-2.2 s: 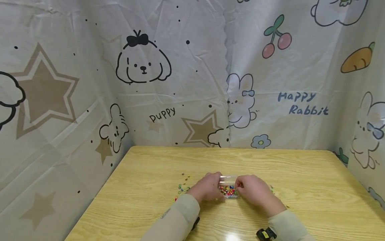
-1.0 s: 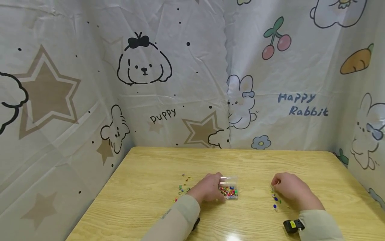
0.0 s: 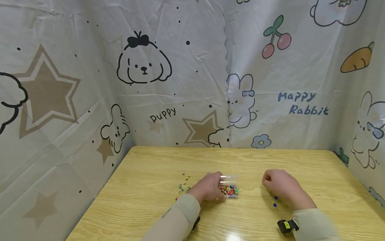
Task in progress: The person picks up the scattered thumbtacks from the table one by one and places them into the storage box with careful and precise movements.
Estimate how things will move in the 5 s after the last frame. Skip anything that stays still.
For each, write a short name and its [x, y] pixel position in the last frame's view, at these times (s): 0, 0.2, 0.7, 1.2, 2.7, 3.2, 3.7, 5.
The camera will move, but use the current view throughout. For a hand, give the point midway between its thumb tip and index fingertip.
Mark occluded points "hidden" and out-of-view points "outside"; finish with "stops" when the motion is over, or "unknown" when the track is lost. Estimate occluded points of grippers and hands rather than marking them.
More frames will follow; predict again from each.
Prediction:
small thumbtack: [263, 184] [247, 188] [236, 191] hidden hidden hidden hidden hidden
small thumbtack: hidden hidden hidden hidden [270, 186] [266, 184] [247, 187] hidden
right hand: [257, 180] [242, 184] [231, 189] [234, 186] [263, 183] [261, 181] [242, 183] [242, 178]

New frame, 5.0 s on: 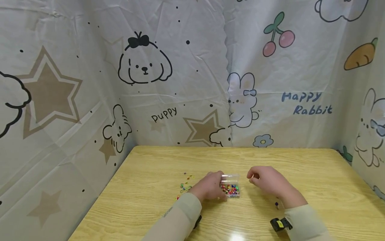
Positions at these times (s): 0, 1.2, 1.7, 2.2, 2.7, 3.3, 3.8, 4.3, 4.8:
small thumbtack: hidden [275, 187] [261, 184] [240, 188] [236, 191] hidden hidden hidden hidden
right hand: [243, 177] [270, 184] [255, 180] [235, 186] [233, 188] [244, 177] [263, 178] [266, 184] [263, 183]

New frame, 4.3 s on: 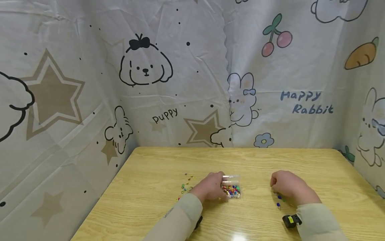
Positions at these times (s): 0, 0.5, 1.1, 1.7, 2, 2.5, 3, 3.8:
small thumbtack: [271, 187] [267, 186] [238, 189] hidden hidden hidden hidden hidden
right hand: [267, 185] [264, 183] [234, 187] [235, 187] [244, 180] [266, 181] [268, 187] [267, 184]

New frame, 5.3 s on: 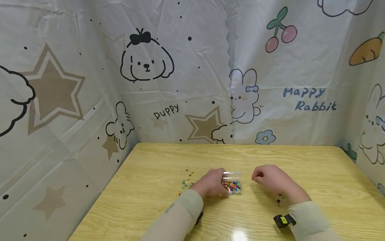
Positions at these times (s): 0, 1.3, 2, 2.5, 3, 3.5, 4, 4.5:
yellow thumbtack: hidden [272, 186] [252, 185] [241, 188] hidden hidden hidden hidden
right hand: [247, 177] [267, 182] [248, 182] [236, 183] [235, 183] [251, 179] [268, 185] [268, 187]

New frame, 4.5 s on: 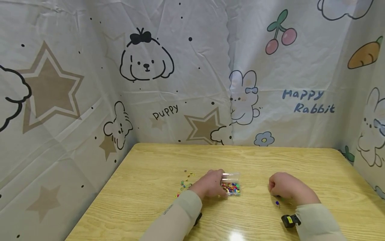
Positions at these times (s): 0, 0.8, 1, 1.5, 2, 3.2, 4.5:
small thumbtack: [270, 191] [246, 189] [241, 189] [238, 190] hidden hidden hidden
right hand: [267, 189] [242, 186] [238, 185] [232, 187] [242, 182] [269, 187] [234, 184]

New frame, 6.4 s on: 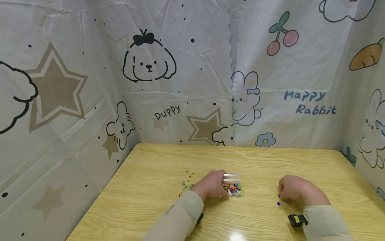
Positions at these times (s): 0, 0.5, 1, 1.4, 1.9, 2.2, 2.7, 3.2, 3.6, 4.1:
blue thumbtack: [279, 195] [275, 192] [257, 190] [243, 189] [238, 190] [238, 190] hidden hidden hidden hidden
right hand: [276, 193] [271, 189] [253, 185] [239, 185] [233, 187] [233, 187] [232, 185] [249, 179] [267, 183] [273, 190]

